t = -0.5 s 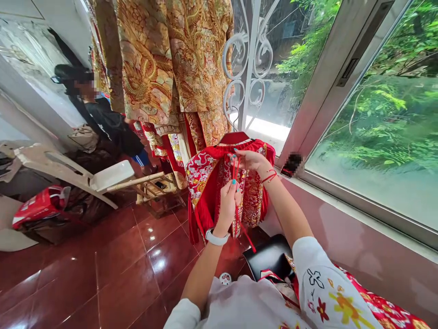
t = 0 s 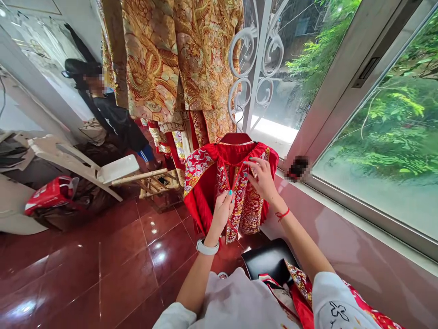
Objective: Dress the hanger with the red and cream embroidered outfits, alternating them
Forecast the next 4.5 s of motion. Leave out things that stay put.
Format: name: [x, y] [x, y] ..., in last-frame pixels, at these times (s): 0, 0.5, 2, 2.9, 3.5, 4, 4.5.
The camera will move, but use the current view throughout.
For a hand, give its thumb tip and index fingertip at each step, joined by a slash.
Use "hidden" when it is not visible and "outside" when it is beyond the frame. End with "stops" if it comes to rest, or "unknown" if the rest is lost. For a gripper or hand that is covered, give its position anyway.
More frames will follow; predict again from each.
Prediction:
left hand: [236, 191]/[232, 201] [239, 182]/[232, 194] [148, 164]/[143, 158] [232, 161]/[232, 162] [224, 160]/[225, 156] [239, 155]/[240, 150] [236, 157]/[238, 157]
right hand: [245, 173]/[241, 168] [226, 174]/[221, 170] [262, 160]/[255, 164] [254, 166]/[251, 164] [256, 159]/[253, 162] [235, 154]/[238, 160] [237, 158]/[238, 161]

